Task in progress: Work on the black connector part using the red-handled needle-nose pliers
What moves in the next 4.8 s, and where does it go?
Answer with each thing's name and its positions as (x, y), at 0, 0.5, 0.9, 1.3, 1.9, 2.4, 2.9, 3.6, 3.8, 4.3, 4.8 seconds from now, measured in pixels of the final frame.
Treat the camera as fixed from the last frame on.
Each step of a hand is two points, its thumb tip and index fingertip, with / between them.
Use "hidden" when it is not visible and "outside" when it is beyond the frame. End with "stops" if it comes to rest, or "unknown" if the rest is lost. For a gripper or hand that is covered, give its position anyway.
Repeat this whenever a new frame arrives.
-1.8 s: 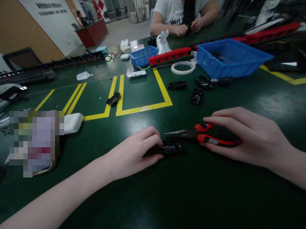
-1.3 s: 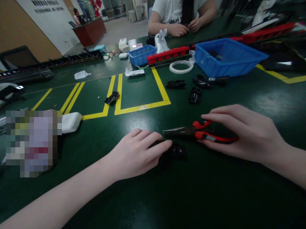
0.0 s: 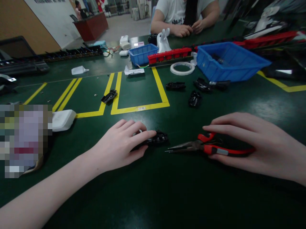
red-handled needle-nose pliers: (206, 146) (209, 148) (212, 163) (217, 166) (218, 169) (223, 169) (221, 165) (217, 157) (209, 147) (196, 145) (198, 145)
black plastic connector part: (154, 138) (155, 139) (151, 140) (151, 140) (151, 140) (151, 140) (151, 140) (151, 140) (151, 140) (151, 142) (150, 144)
small metal pin: (169, 151) (165, 152) (161, 171) (165, 176) (171, 181) (171, 179) (169, 171) (170, 160) (164, 147) (160, 143) (159, 145)
left hand: (145, 144)/(156, 132) (155, 161)/(161, 141) (176, 178)/(179, 179) (171, 195)/(182, 185) (175, 183)/(161, 196) (168, 176)/(166, 194) (164, 169)/(167, 187) (158, 156)/(166, 163) (141, 136)/(144, 122) (151, 148)/(160, 132) (153, 150)/(162, 135)
right hand: (214, 149)/(203, 131) (214, 153)/(205, 133) (214, 165)/(205, 139) (219, 164)/(211, 139) (218, 167)/(209, 144) (219, 171)/(212, 141) (217, 169)/(211, 140) (216, 162)/(211, 138) (210, 155)/(207, 134) (204, 151)/(197, 134) (205, 150)/(197, 135)

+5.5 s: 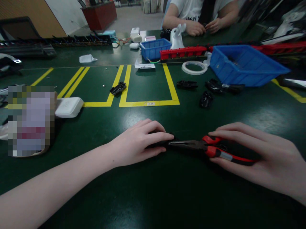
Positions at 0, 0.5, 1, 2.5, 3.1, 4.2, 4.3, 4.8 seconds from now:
left hand: (162, 146)/(174, 138) (162, 145)/(175, 137) (162, 146)/(175, 132) (159, 155)/(163, 140) (164, 159)/(161, 140) (165, 159)/(175, 136) (164, 159)/(175, 135) (165, 159)/(172, 136)
right hand: (215, 153)/(210, 136) (216, 154)/(209, 137) (216, 152)/(211, 134) (217, 157)/(212, 138) (214, 153)/(208, 137) (212, 151)/(204, 137) (209, 154)/(203, 138) (214, 151)/(207, 135)

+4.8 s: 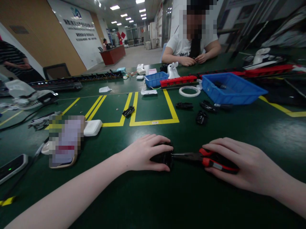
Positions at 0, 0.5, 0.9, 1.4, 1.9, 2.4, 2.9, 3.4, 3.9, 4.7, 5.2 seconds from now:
right hand: (210, 163)/(202, 148) (209, 162)/(203, 146) (208, 163)/(202, 148) (209, 161)/(204, 147) (209, 164)/(202, 151) (210, 163)/(204, 149) (212, 163)/(203, 150) (210, 166)/(201, 152) (209, 165)/(199, 152) (210, 164)/(200, 148) (218, 160)/(205, 143)

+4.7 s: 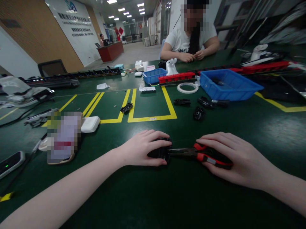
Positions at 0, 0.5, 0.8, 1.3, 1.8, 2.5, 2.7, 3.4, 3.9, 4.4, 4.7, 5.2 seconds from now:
red-handled needle-nose pliers: (198, 153) (204, 148) (204, 145) (203, 141) (200, 133) (202, 136) (206, 144) (209, 162) (208, 174) (209, 175) (207, 177) (211, 176)
black plastic connector part: (160, 151) (161, 151) (159, 151) (161, 151) (163, 154) (164, 158) (165, 162) (165, 174) (164, 181) stops
left hand: (165, 163)/(172, 144) (165, 162)/(174, 145) (164, 160)/(172, 144) (163, 158)/(176, 144) (165, 158)/(176, 143) (162, 161)/(167, 148) (164, 166)/(167, 154) (168, 187)/(164, 168) (171, 195)/(167, 174) (170, 194)/(169, 173) stops
right hand: (207, 158)/(197, 142) (214, 154)/(202, 138) (214, 150)/(204, 135) (210, 149)/(200, 134) (203, 138)/(200, 128) (209, 148)/(205, 128) (213, 159)/(210, 136) (222, 175)/(215, 150) (220, 183)/(212, 159) (222, 183)/(215, 158) (222, 186)/(213, 161) (226, 184)/(218, 161)

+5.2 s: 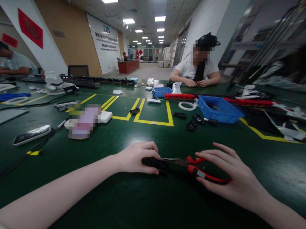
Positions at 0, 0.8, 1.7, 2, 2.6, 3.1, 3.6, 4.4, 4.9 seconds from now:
right hand: (200, 174)/(195, 154) (198, 174)/(192, 156) (198, 175)/(194, 158) (197, 177)/(192, 160) (201, 171)/(193, 159) (197, 174)/(192, 159) (197, 176)/(190, 159) stops

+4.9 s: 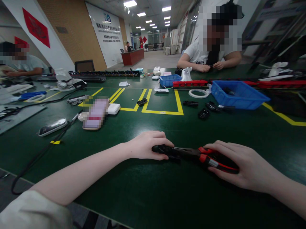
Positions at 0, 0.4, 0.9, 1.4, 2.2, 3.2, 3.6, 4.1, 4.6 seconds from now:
left hand: (167, 157)/(173, 147) (167, 159)/(170, 148) (168, 164)/(171, 148) (167, 157)/(170, 146) stops

